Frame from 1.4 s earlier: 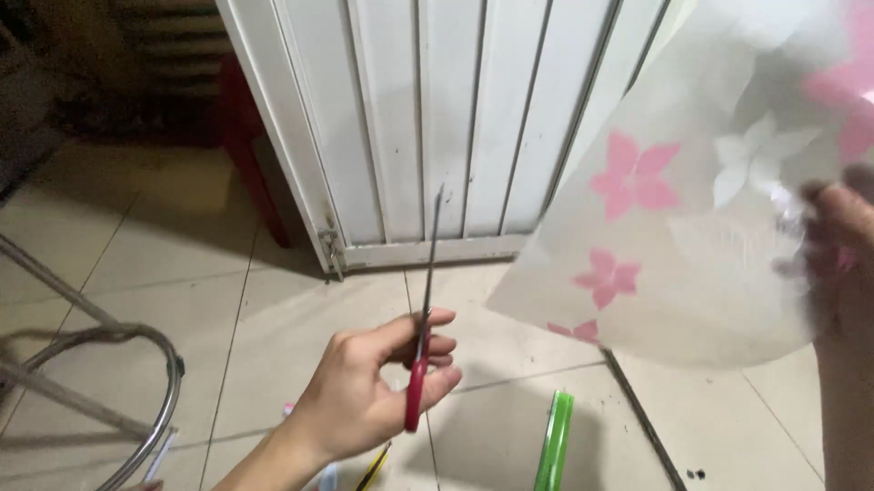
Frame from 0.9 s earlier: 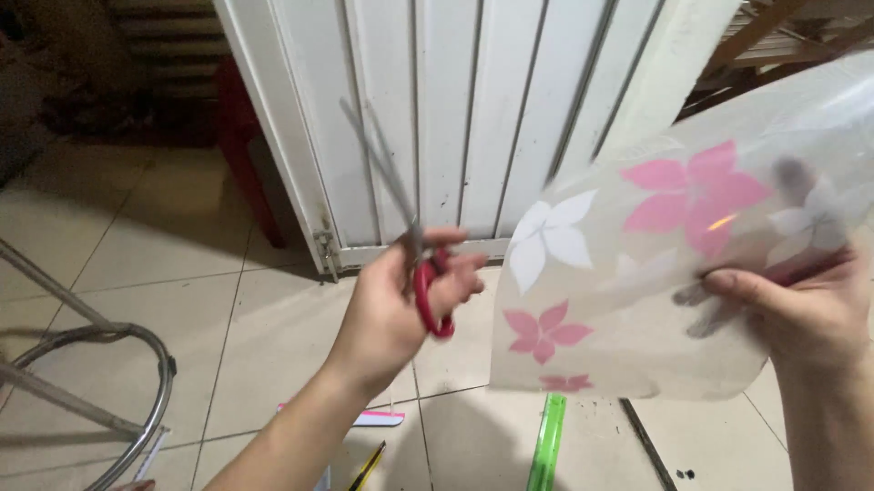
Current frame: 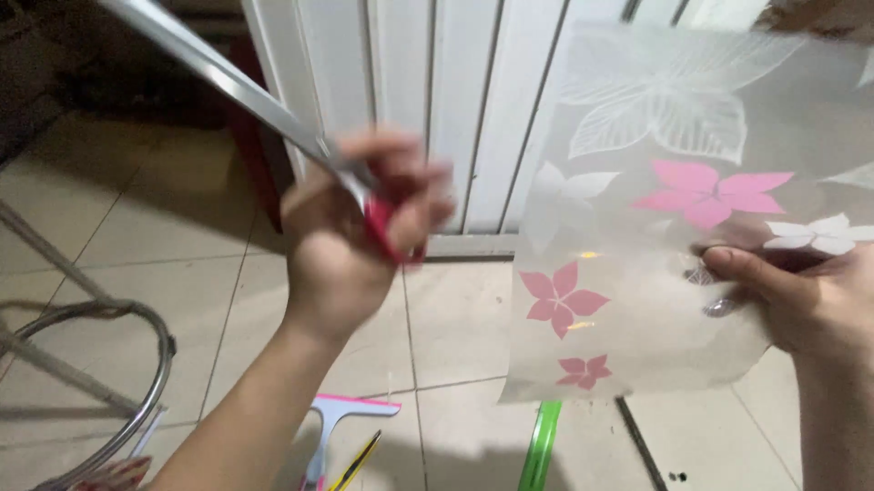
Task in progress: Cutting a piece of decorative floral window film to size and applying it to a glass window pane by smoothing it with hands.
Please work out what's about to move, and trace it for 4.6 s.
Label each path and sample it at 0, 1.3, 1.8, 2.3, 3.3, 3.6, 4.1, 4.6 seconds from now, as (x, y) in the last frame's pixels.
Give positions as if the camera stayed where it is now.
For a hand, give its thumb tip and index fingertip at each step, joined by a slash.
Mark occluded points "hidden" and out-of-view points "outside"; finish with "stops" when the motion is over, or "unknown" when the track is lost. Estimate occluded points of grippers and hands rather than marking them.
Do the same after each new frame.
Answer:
floral window film sheet: (683, 211) hidden hidden hidden (668, 283) (599, 309) (525, 373) (504, 370)
red-handled scissors: (335, 164) (448, 276) (487, 385) (448, 292) (467, 377) (433, 298) (412, 378) (419, 394)
green plastic ruler: (541, 450) (541, 450) (541, 450) (541, 450) (541, 450) (541, 450) (541, 450) (515, 394)
left hand: (385, 173)/(405, 144) (530, 327)/(518, 288) (495, 449)/(500, 383) (509, 359)/(507, 292) (492, 438)/(494, 380) (470, 324)/(469, 306) (415, 411)/(404, 399) (412, 432)/(400, 414)

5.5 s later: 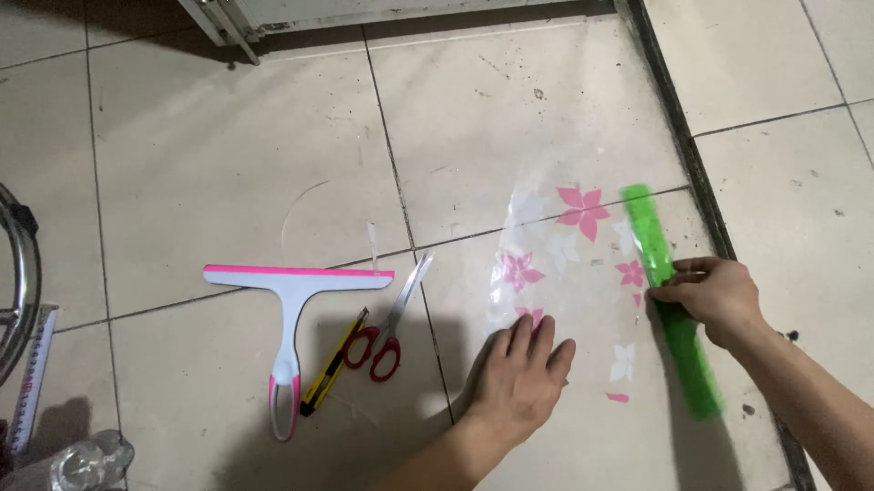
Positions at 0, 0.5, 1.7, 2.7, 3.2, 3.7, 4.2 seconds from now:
floral window film sheet: (571, 273) (565, 273) (565, 253) (572, 242) stops
green plastic ruler: (671, 300) (708, 286) (499, 252) (497, 243) (498, 244) (496, 242) (489, 244)
left hand: (561, 377)/(560, 336) (564, 388)/(560, 343) (473, 311)/(476, 287) (453, 306)/(459, 274) (459, 308)/(464, 277) (452, 305)/(459, 277) (446, 325)/(463, 308)
right hand: (656, 294)/(673, 277) (683, 274)/(689, 275) (492, 305)/(496, 237) (491, 308)/(496, 229) (490, 307)/(496, 230) (487, 303)/(492, 229) (493, 315)/(488, 237)

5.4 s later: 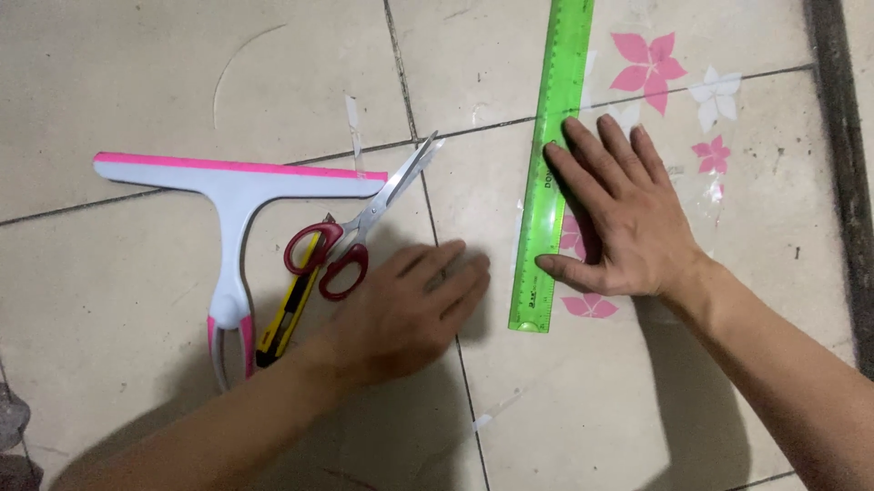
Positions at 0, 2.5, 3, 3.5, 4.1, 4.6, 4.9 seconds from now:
green plastic ruler: (553, 150) (550, 133) (560, 117) (551, 125) (552, 130) (553, 155) (552, 152)
right hand: (545, 266)/(549, 147) (564, 215)/(542, 167) (537, 267)/(549, 138) (538, 269)/(553, 144) (535, 268)/(549, 145) (529, 274)/(542, 144) (529, 234)/(548, 150)

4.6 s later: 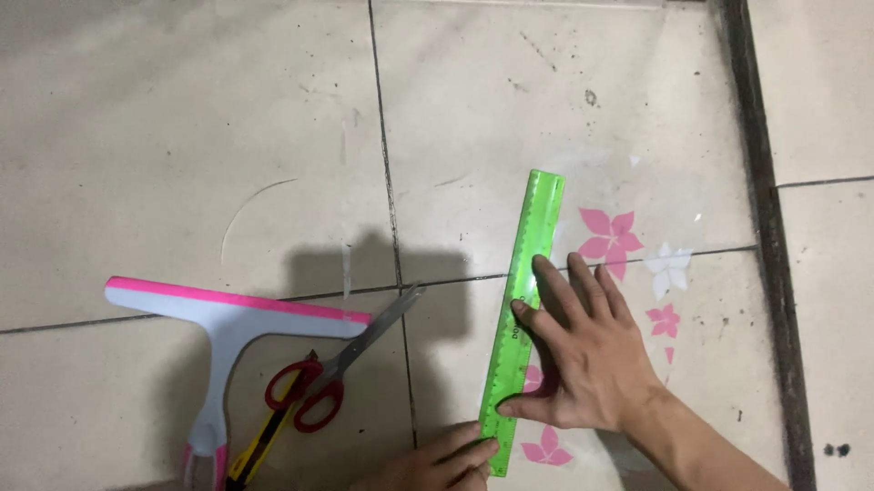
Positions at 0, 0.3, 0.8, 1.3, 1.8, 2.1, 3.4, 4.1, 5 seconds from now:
green plastic ruler: (519, 322) (516, 325) (533, 336) stops
yellow and black utility knife: (266, 430) (266, 430) (266, 430) (267, 334) (499, 261) (498, 263) (491, 337) (475, 401) (476, 421)
left hand: (474, 473)/(482, 468) (473, 481)/(472, 486) (361, 436)/(364, 424) (244, 383)/(265, 363) (509, 295)/(478, 287) (501, 300)/(477, 294) (486, 378)/(473, 380) (470, 453)/(458, 448) (472, 479)/(461, 478)
right hand: (498, 414)/(514, 302) (499, 379)/(519, 307) (509, 381)/(524, 299) (505, 382)/(521, 300) (512, 367)/(525, 314) (517, 366)/(533, 319) (508, 370)/(522, 312) (515, 378)/(523, 307) (517, 386)/(534, 294)

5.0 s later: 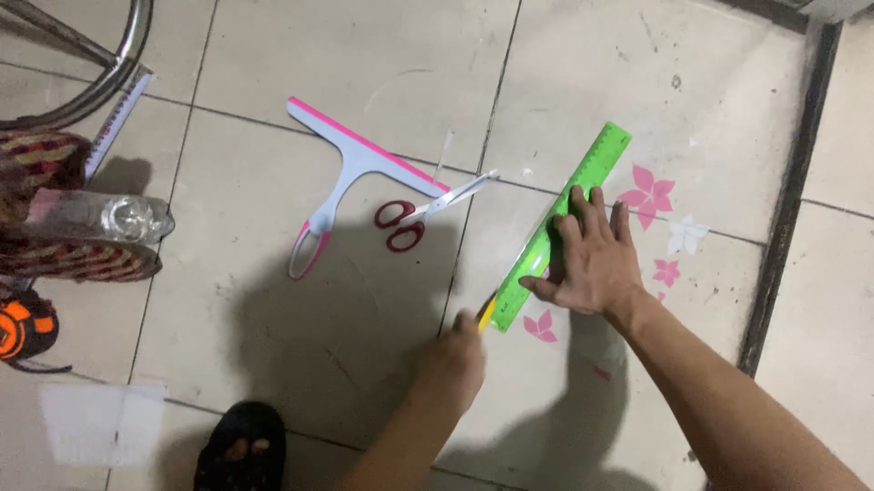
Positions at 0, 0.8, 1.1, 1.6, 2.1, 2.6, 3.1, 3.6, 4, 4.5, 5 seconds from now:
floral window film sheet: (621, 252) (621, 252) (621, 252) (619, 270) (596, 312) (596, 304) (600, 306) (600, 306) (600, 306) (600, 306) (599, 317)
green plastic ruler: (556, 228) (556, 228) (569, 236) (578, 252) (543, 303) (531, 305) (534, 302) (534, 302) (534, 302) (534, 302) (590, 295)
yellow and black utility knife: (483, 319) (341, 264) stops
thin strip of film: hidden hidden hidden (544, 239) (461, 324) (501, 255) (501, 204) (497, 187) (505, 188) (410, 106) (298, 8)
left hand: (470, 343)/(462, 341) (444, 254)/(411, 213) (561, 247)/(535, 218) (536, 226)/(535, 232) (481, 219)/(472, 214) (450, 213)/(449, 211) (445, 203)/(444, 208) (437, 209)/(444, 209) (446, 208)/(449, 211) unknown
right hand: (528, 285)/(565, 226) (533, 288)/(570, 221) (545, 290)/(572, 221) (607, 280)/(702, 285) (601, 313)/(640, 301) (518, 331)/(548, 257) (510, 313)/(541, 238) (515, 308)/(546, 240) (519, 305)/(550, 238) (520, 324)/(557, 245) (591, 322)/(660, 303)

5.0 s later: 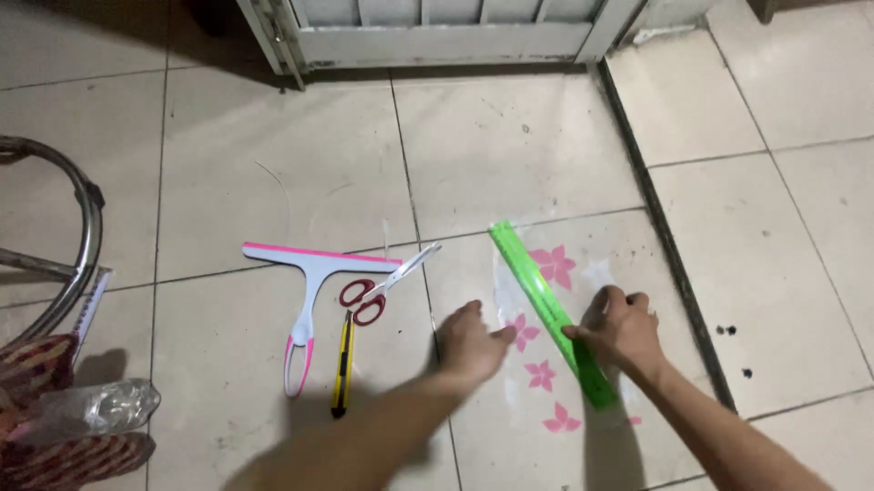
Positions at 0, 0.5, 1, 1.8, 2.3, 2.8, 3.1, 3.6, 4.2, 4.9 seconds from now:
floral window film sheet: (567, 327) (480, 293) (464, 415) outside (558, 431) (579, 339) (578, 348) (596, 311) (672, 345) (760, 441)
red-handled scissors: (384, 286) (384, 286) (384, 286) (384, 286) (384, 286) (384, 286) (384, 286) (384, 286) (397, 274) (380, 310)
green plastic ruler: (552, 314) (552, 302) (623, 300) stops
left hand: (513, 332)/(477, 309) (505, 258)/(509, 248) (517, 461)/(508, 441) outside (283, 452)/(299, 425) (252, 360)/(264, 322) (250, 349)/(263, 325) (342, 299)/(343, 305) (360, 321)/(360, 301) (363, 378)/(383, 340)
right hand: (562, 331)/(601, 295) (597, 333)/(614, 318) (710, 327)/(578, 261) outside (786, 378)/(862, 347) (821, 269)/(846, 251) (858, 257)/outside (753, 241)/(770, 228) (729, 257)/(740, 240) (853, 266)/outside

